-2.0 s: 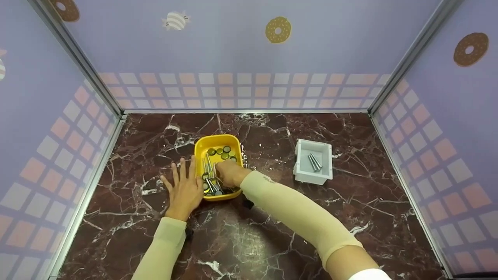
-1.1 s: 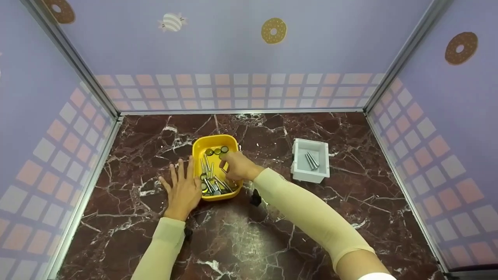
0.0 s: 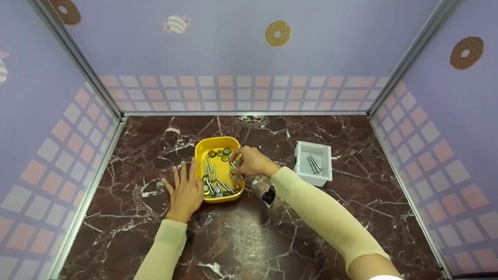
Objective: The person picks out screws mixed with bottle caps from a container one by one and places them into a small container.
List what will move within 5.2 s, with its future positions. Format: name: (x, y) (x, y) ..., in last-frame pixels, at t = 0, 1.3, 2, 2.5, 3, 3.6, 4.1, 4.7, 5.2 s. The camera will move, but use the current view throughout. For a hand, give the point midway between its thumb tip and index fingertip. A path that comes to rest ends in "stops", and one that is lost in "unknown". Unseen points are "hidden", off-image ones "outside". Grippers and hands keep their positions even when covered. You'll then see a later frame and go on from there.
silver screw: (235, 167) (264, 162) (283, 160) (295, 159) (303, 158) (309, 160) stops
right hand: (229, 165) (258, 157) (276, 155) (288, 153) (296, 151) (301, 153) (302, 155) (304, 154) (302, 150)

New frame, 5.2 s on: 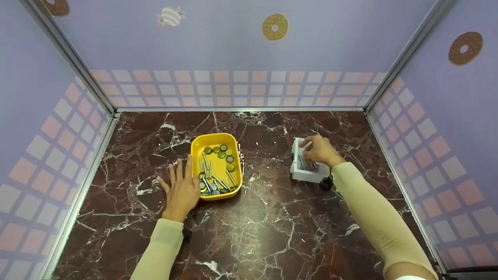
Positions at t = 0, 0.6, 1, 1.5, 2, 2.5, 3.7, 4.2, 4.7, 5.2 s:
right hand: (299, 147) (292, 143) (275, 146) (245, 155) (223, 165) (212, 174) (216, 174) (216, 168) (215, 168) (216, 163)

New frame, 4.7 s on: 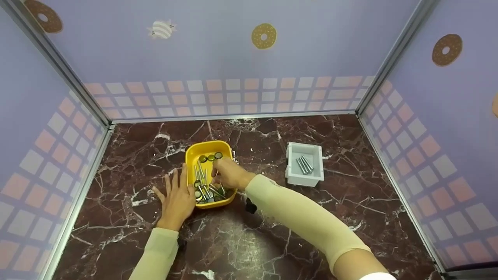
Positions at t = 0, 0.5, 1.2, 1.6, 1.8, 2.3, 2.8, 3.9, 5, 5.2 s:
silver screw: hidden (224, 180) (236, 176) (246, 174) (251, 171) (268, 164) (284, 160) (300, 159) (300, 164) (300, 164)
right hand: (210, 175) (211, 170) (226, 169) (235, 168) (240, 164) (259, 157) (278, 154) (291, 152) (293, 156) (294, 156)

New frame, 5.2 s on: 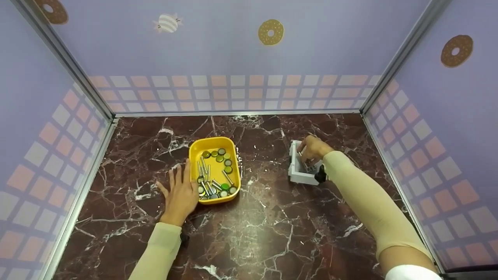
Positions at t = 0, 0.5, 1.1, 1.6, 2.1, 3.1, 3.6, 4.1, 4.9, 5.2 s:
right hand: (298, 154) (299, 151) (300, 146) (286, 147) (262, 149) (214, 161) (197, 163) (202, 173) (211, 173) (211, 174)

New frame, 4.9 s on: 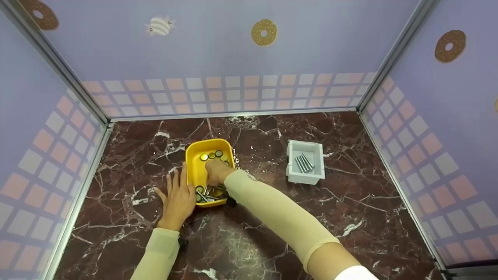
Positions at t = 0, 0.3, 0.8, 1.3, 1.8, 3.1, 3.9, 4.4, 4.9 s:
silver screw: hidden hidden (208, 176) (211, 173) (219, 171) (254, 163) (286, 153) (300, 156) (299, 160)
right hand: (208, 175) (208, 177) (208, 177) (205, 169) (213, 165) (246, 157) (277, 148) (290, 148) (292, 152)

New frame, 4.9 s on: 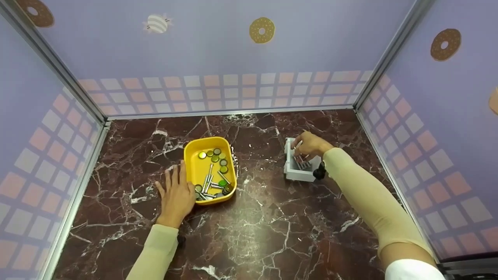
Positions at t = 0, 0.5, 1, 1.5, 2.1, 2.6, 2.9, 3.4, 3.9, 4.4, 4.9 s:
right hand: (290, 149) (291, 151) (293, 152) (295, 144) (282, 137) (247, 147) (229, 154) (204, 177) (203, 181) stops

